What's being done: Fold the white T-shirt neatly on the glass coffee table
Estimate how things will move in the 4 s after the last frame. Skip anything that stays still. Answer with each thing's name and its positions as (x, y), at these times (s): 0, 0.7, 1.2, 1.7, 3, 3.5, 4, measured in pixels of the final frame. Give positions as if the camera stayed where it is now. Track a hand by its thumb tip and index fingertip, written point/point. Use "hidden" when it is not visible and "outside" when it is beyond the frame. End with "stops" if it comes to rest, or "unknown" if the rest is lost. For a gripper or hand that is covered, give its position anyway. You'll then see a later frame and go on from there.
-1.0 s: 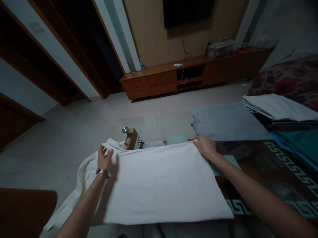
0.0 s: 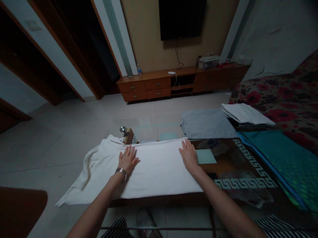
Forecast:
white T-shirt: (142, 169) (142, 169) (142, 169) (162, 207) (160, 212) (155, 216) (153, 213)
left hand: (137, 158)/(135, 148) (175, 191)/(171, 174) (180, 207)/(176, 187) (101, 226)/(106, 217) outside/(89, 237) outside outside
right hand: (180, 149)/(182, 143) (217, 181)/(214, 169) unknown

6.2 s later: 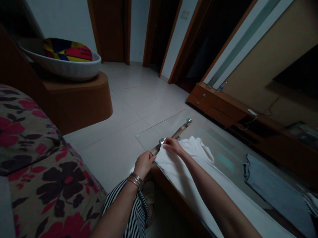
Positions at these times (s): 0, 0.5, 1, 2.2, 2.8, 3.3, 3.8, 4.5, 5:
white T-shirt: (203, 186) (209, 188) (222, 194) (210, 186) (208, 184) (213, 186) (206, 190) (213, 188) (215, 188)
left hand: (154, 157)/(152, 159) (158, 159)/(154, 154) (175, 154)/(176, 153) unknown
right hand: (163, 146)/(164, 145) (183, 163)/(181, 156) (193, 176)/(191, 167) (204, 140)/(202, 141) (202, 133)/(202, 133) (214, 143)/(213, 145) (214, 150)/(214, 150) (218, 153)/(215, 150) (206, 171)/(203, 166)

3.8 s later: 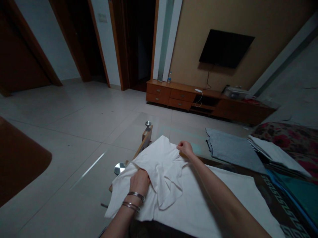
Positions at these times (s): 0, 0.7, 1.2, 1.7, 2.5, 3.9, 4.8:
right hand: (178, 147)/(179, 147) (181, 151)/(178, 148) (174, 183)/(169, 178) (186, 151)/(183, 151) (176, 169)/(173, 161) unknown

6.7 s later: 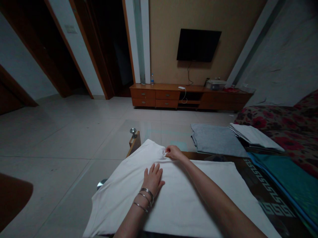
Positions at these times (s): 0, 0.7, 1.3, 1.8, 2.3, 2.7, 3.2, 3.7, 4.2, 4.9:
white T-shirt: (171, 197) (172, 196) (172, 196) (172, 196) (173, 196) (174, 191) stops
left hand: (162, 181)/(163, 170) (162, 181)/(163, 170) (161, 181)/(163, 170) (161, 181)/(163, 171) (162, 183)/(164, 171) (151, 170)/(151, 162) (140, 172)/(133, 163) (151, 156)/(152, 150) (158, 152)/(155, 146) (172, 158)/(169, 150)
right hand: (167, 154)/(167, 153) (162, 149)/(165, 151) (166, 151)/(165, 150) (165, 151)/(165, 149) (166, 144)/(163, 143) (160, 161)/(158, 155) (161, 162)/(159, 155) (203, 174)/(196, 166) (209, 174)/(204, 167) (213, 176)/(207, 167)

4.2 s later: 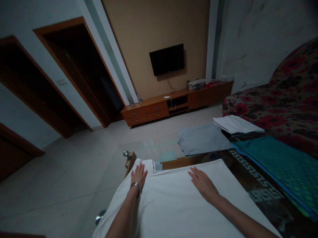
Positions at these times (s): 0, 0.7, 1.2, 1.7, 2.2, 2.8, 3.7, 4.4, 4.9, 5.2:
white T-shirt: (169, 204) (169, 204) (169, 204) (169, 204) (169, 204) (169, 204) (172, 203) (171, 202) (176, 201) (176, 201)
left hand: (146, 171)/(144, 165) (159, 173)/(157, 165) (120, 217)/(121, 206) (120, 209)/(122, 198) (129, 193)/(130, 186) (154, 170)/(155, 164) (159, 169)/(160, 170) (162, 171)/(162, 171) (166, 180)/(162, 170) (153, 204)/(149, 191)
right hand: (194, 180)/(188, 173) (196, 180)/(191, 173) (210, 186)/(206, 176) (223, 188)/(219, 178) (223, 186)/(218, 177) (223, 185)/(218, 175) (219, 176)/(215, 169) (218, 175)/(215, 167) (228, 172)/(227, 165) (221, 203)/(216, 191)

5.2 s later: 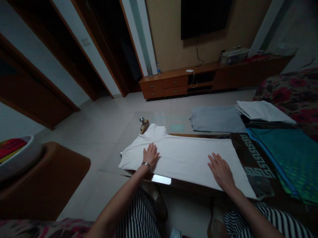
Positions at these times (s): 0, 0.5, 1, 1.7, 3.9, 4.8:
left hand: (158, 153)/(156, 146) (135, 156)/(133, 151) (135, 156)/(136, 151) (153, 151)/(152, 144) unknown
right hand: (210, 164)/(209, 157) (220, 170)/(218, 162) (218, 161)/(218, 156) (150, 133)/(152, 128) (142, 156)/(139, 152) (161, 139)/(162, 139)

